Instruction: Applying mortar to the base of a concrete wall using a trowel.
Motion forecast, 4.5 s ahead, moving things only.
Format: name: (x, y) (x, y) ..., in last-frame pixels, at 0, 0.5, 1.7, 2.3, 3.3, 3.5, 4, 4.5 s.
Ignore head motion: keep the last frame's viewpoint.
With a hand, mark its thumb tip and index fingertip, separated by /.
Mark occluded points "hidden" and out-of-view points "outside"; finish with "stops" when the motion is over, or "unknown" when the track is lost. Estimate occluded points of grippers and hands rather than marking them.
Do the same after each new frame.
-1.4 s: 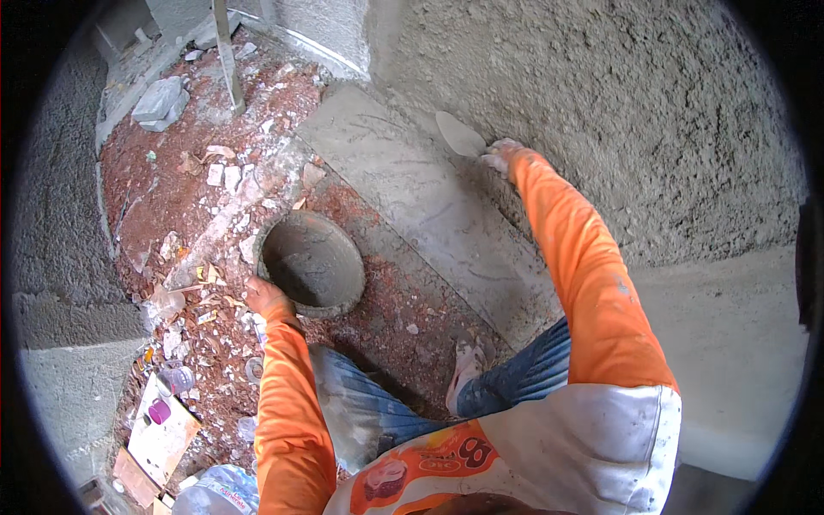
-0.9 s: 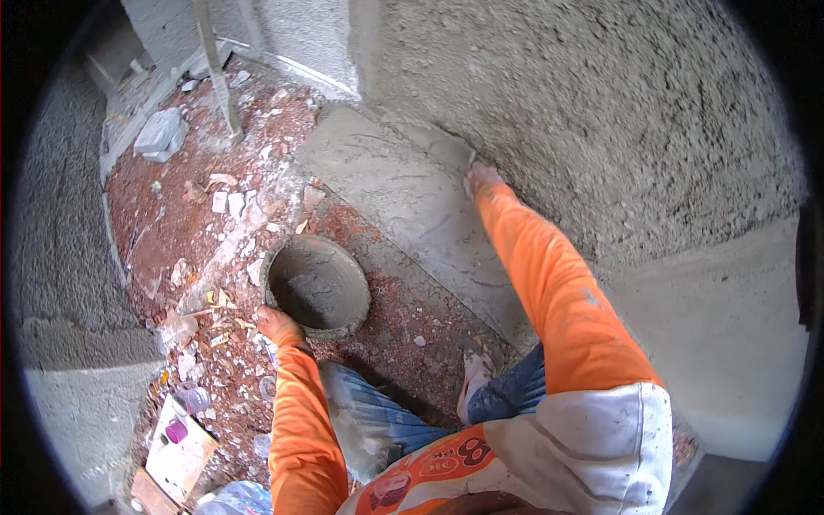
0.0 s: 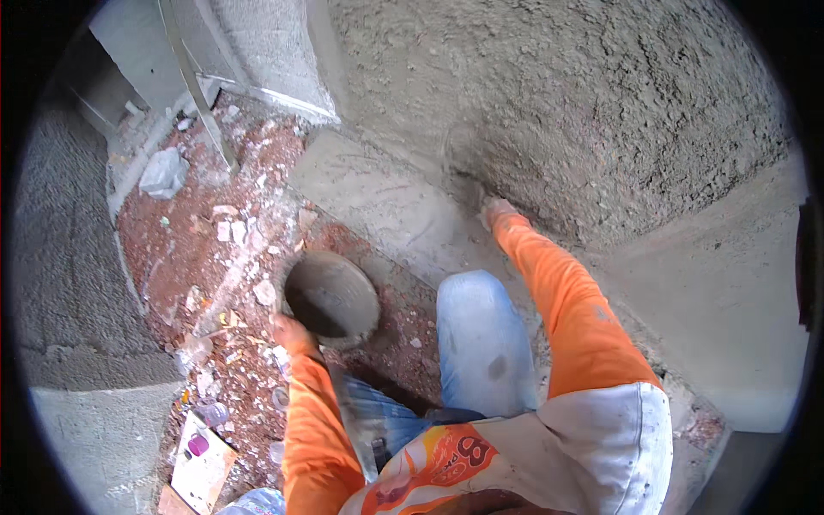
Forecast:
metal trowel: (466, 184) (537, 43) (531, 219) (631, 140) (581, 245) (586, 250) (748, 162) (450, 325)
round mortar bucket: (328, 299) (381, 316) (389, 312) (390, 311) (385, 313) (385, 312) (391, 312) (424, 342)
left hand: (272, 315)/(283, 318) (322, 332)/(331, 337) (325, 318)/(334, 327) (330, 315)/(335, 327) (330, 318)/(331, 328) (331, 321)/(330, 324) (331, 313)/(335, 320) (366, 327)/(375, 332)
right hand: (478, 203)/(480, 197) (534, 98)/(539, 93) (555, 246)/(557, 241) (638, 217)/(634, 208) (604, 286)/(605, 277) (603, 286)/(608, 279) (752, 203)/(754, 195) (493, 339)/(491, 325)

